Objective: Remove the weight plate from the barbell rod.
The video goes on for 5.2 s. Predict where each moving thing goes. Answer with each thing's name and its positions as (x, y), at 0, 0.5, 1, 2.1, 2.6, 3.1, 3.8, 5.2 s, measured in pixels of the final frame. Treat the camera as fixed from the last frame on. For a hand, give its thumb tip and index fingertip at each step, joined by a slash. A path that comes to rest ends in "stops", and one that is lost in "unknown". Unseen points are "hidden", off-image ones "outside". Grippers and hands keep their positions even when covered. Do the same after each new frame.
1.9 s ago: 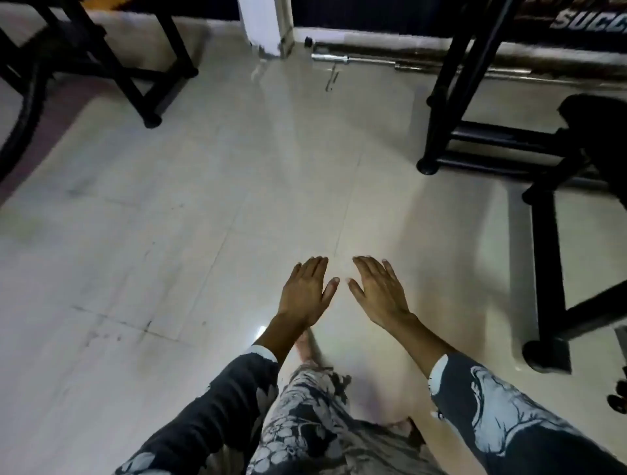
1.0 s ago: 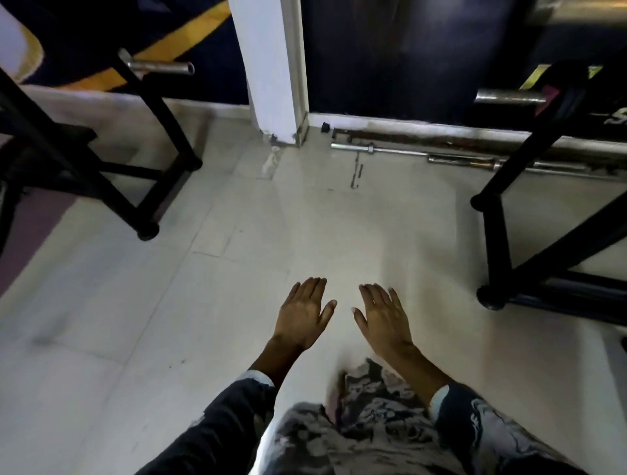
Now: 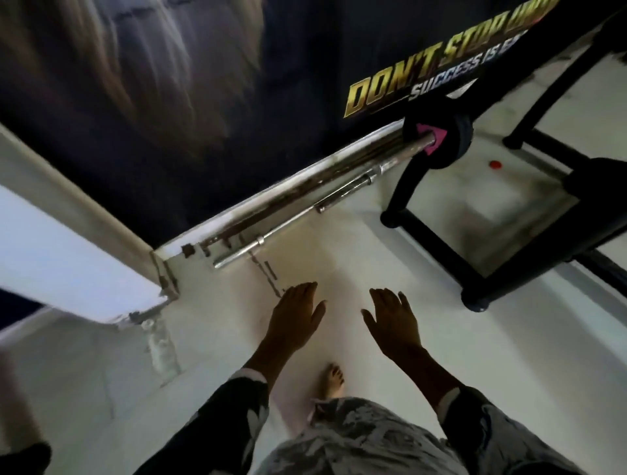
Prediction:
black weight plate with pink triangle: (433, 138) (433, 138) (429, 138) (404, 158) (358, 196) (370, 199) outside outside
left hand: (323, 300)/(313, 279) (362, 158)/(360, 149) (408, 136)/(400, 125) (392, 131)/(392, 122) (347, 171)/(345, 158) (343, 161)/(342, 142) outside outside
right hand: (364, 307)/(372, 286) (390, 170)/(405, 162) (434, 131)/(463, 124) (412, 149)/(427, 159) (366, 190)/(382, 195) (379, 189)/(406, 202) outside outside

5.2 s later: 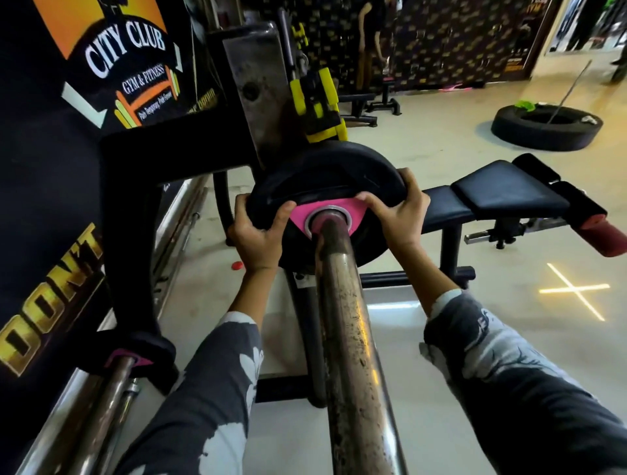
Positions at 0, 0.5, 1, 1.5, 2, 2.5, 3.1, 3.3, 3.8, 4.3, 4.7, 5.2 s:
black weight plate with pink triangle: (125, 356) (125, 356) (125, 356) (125, 356) (125, 356) (125, 356) (111, 365) (92, 406) outside outside hidden outside
left hand: (287, 195)/(262, 184) (300, 222)/(256, 188) outside outside outside (105, 379)/(78, 370) (87, 357)/(84, 352) (63, 400)/(59, 389) outside unknown
right hand: (358, 187)/(380, 187) (366, 216)/(414, 171) outside outside outside (134, 366)/(174, 345) (137, 352)/(149, 355) (117, 391)/(141, 383) outside outside unknown

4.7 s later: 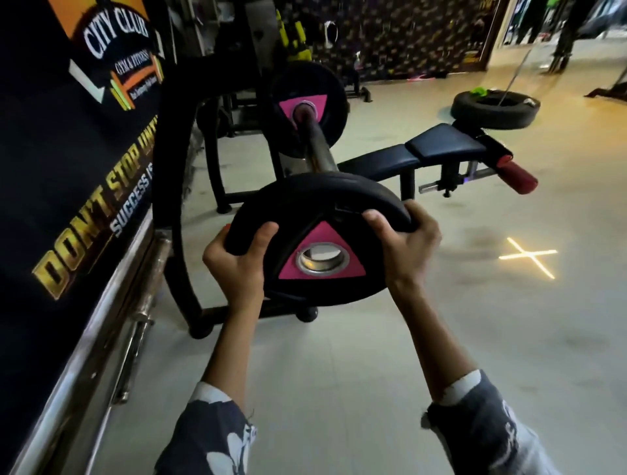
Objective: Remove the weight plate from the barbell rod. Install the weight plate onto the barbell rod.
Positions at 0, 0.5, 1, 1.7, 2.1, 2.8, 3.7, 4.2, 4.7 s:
black weight plate with pink triangle: (321, 246) (331, 187) (312, 135) (306, 115) (307, 115) (307, 115) (307, 115) hidden hidden
left hand: (276, 221)/(258, 225) (293, 157)/(279, 166) (286, 107)/(257, 97) (277, 94)/(265, 92) (276, 108)/(252, 97) (332, 247)/(302, 207) (562, 376)/(532, 339) outside outside
right hand: (366, 207)/(386, 229) (365, 144)/(378, 169) (341, 102)/(358, 91) (328, 82)/(338, 82) (334, 104)/(359, 80) (366, 249)/(383, 200) (599, 385)/(617, 362) outside outside

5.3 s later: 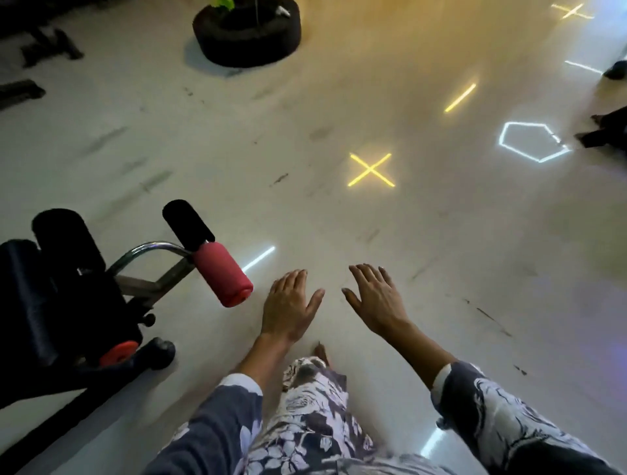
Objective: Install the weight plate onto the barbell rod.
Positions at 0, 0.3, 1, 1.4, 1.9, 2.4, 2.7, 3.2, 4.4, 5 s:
left hand: (320, 288)/(303, 270) (284, 166)/(270, 162) (173, 66)/(160, 71) (81, 67)/(70, 75) outside outside outside outside outside outside
right hand: (343, 285)/(351, 263) (297, 164)/(303, 151) (183, 57)/(179, 54) (90, 59)/(85, 59) outside outside outside outside outside outside

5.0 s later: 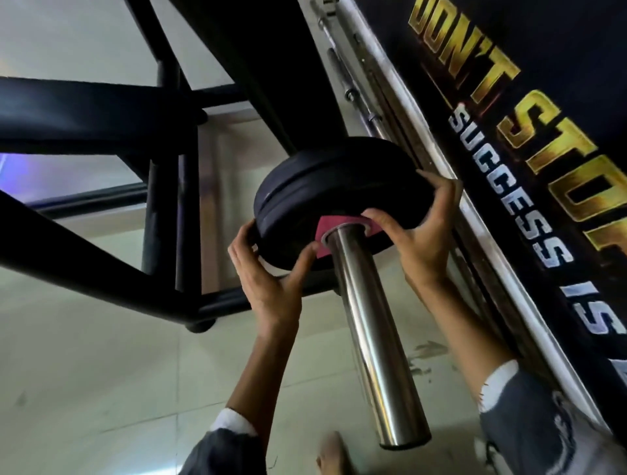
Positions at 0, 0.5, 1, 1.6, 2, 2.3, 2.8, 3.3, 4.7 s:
black weight plate with pink triangle: (344, 221) (352, 253) outside hidden hidden hidden hidden hidden hidden
left hand: (314, 245)/(259, 218) (311, 244)/(293, 232) outside unknown
right hand: (367, 209)/(413, 177) (390, 216)/(408, 196) outside unknown

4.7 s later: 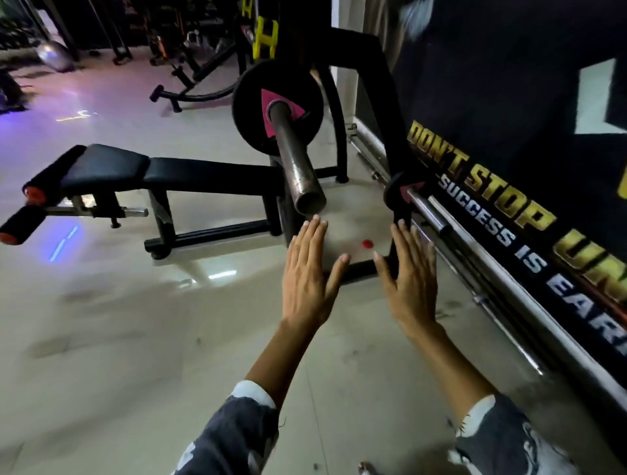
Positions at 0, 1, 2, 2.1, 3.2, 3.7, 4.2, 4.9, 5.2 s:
black weight plate with pink triangle: (409, 190) (409, 190) (409, 187) (412, 191) (476, 211) (350, 212) (309, 206) (284, 134) (276, 111)
left hand: (347, 252)/(322, 220) (443, 216)/(425, 207) (398, 179)/(395, 176) (399, 184)/(399, 181) (449, 202)/(457, 214) (301, 199)/(310, 221) (258, 193)/(256, 200) (252, 108)/(222, 97) (246, 84)/(229, 83)
right hand: (374, 251)/(395, 223) (462, 217)/(469, 203) (428, 168)/(423, 181) (432, 173)/(427, 186) (528, 169)/(508, 194) (401, 160)/(397, 189) (360, 162)/(363, 188) (317, 92)/(329, 87) (302, 74)/(307, 77)

